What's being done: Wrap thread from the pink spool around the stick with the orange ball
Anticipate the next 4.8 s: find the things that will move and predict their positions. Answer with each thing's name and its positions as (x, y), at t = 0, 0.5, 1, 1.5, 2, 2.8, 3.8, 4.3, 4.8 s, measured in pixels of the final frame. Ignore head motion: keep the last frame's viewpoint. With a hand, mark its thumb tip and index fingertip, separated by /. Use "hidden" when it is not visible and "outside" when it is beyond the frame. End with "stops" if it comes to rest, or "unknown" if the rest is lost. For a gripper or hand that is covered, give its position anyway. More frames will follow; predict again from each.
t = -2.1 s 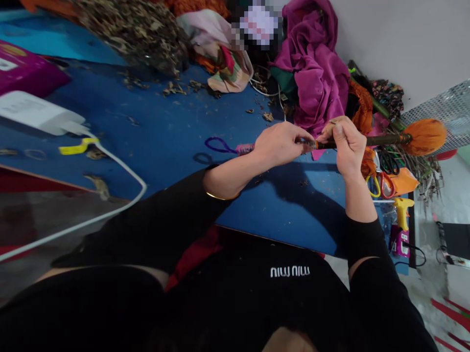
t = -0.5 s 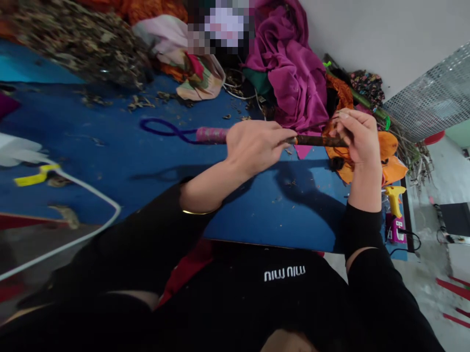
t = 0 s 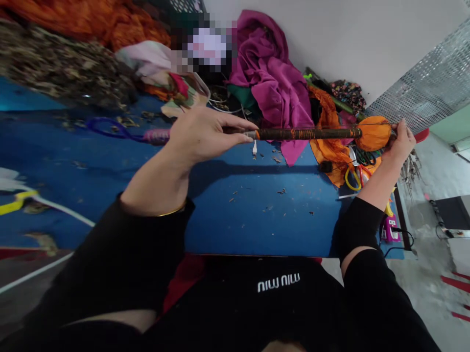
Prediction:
stick with orange ball, pink grip and blue loop: (297, 143) (305, 137) (301, 126) (301, 130) (299, 127) (302, 125) stops
right hand: (375, 119)/(372, 132) (362, 135)/(367, 133) (286, 136)/(288, 141) (290, 139)/(291, 142) (290, 141)/(286, 134) (292, 147)/(292, 137) (291, 148)/(294, 137) (292, 151)/(282, 147) (292, 151)/(286, 142)

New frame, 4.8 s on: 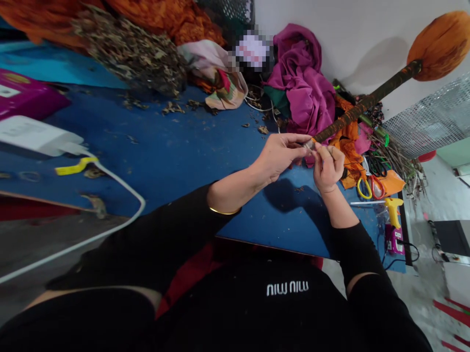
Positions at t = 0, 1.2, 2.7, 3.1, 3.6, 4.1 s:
stick with orange ball, pink grip and blue loop: (330, 131) (329, 132) (329, 131) (330, 130) (323, 150) (320, 160)
left hand: (308, 153)/(315, 141) (308, 152)/(312, 141) (307, 150)/(309, 149) (310, 149)/(311, 145) (304, 161)/(310, 156) (303, 166)/(307, 159)
right hand: (316, 154)/(311, 145) (311, 152)/(306, 143) (346, 132)/(333, 152) (343, 141)/(326, 153) (337, 137)/(324, 147) (331, 137)/(319, 150)

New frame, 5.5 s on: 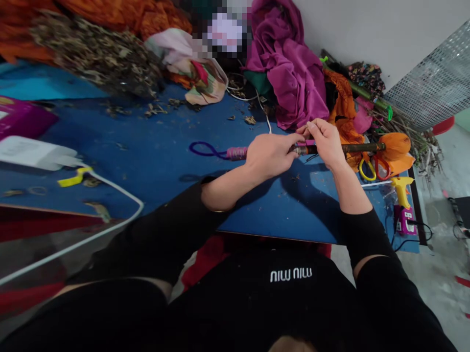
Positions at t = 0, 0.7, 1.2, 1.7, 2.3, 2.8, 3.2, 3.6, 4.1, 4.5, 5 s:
stick with orange ball, pink grip and blue loop: (312, 150) (304, 128) (311, 132) (320, 136) (316, 105) (318, 114) (316, 117) (310, 127) (313, 136) (312, 142) (314, 136)
left hand: (294, 153)/(301, 140) (278, 131)/(286, 122) unknown
right hand: (303, 115)/(304, 136) (377, 103)/(377, 121) (432, 123)/(428, 128) (381, 138)/(384, 136) (286, 131)/(291, 143) (318, 114)/(311, 136) (314, 117)/(307, 139) (316, 114)/(308, 131) (311, 118)/(302, 133) (305, 119)/(298, 133) (325, 113)/(308, 128)

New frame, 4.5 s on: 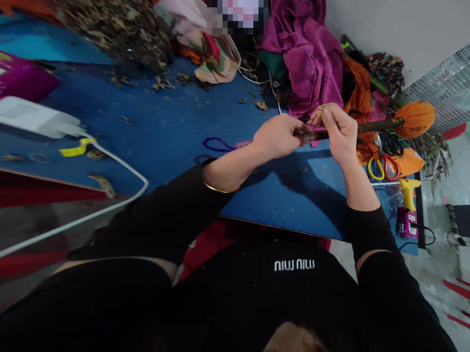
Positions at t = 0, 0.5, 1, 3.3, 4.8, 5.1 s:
stick with orange ball, pink grip and blue loop: (323, 135) (327, 129) (324, 138) (327, 122) (325, 121) (326, 130)
left hand: (302, 141)/(309, 137) (308, 138)/(314, 135) (304, 143)/(312, 140) (293, 128)/(302, 120) (308, 131)/(314, 127) (306, 137)/(315, 132)
right hand: (324, 109)/(312, 124) (345, 105)/(323, 120) (328, 105)/(316, 122) unknown

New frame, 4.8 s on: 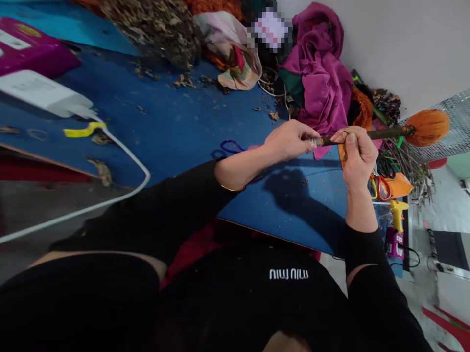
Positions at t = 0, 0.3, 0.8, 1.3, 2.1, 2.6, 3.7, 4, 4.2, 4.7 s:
stick with orange ball, pink grip and blue loop: (330, 140) (330, 148) (328, 152) (328, 155) (316, 122) (330, 139) (339, 133) (339, 138) (329, 139) (328, 149)
left hand: (314, 146)/(319, 143) (311, 152)/(319, 148) (313, 153)/(317, 148) (313, 155)/(322, 150) (294, 121)/(301, 113) (304, 139)/(312, 132) (316, 143)/(322, 137) (317, 146)/(319, 143) (313, 145)/(317, 140) (313, 151)/(315, 148)
right hand: (349, 133)/(335, 141) (349, 130)/(333, 140) (335, 130)/(321, 138) (334, 129)/(321, 139) (441, 152)/(431, 159) (404, 148)/(405, 144) (342, 131)/(335, 147) (339, 138)/(328, 154) (345, 136)/(332, 149) (344, 133)/(328, 140)

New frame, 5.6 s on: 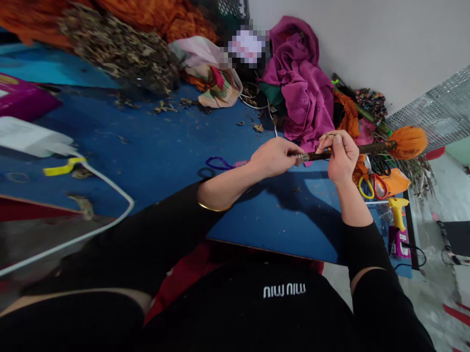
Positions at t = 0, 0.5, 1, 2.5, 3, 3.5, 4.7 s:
stick with orange ball, pink grip and blue loop: (319, 155) (318, 161) (313, 162) (301, 132) (310, 143) (321, 156) (327, 136)
left hand: (301, 161)/(304, 161) (300, 164)/(304, 159) (298, 162)/(306, 157) (279, 134)/(283, 128) unknown
right hand: (336, 134)/(324, 145) (318, 131)/(311, 144) (314, 133)/(309, 147) (352, 153)/(352, 143) (421, 143)/(417, 152) unknown

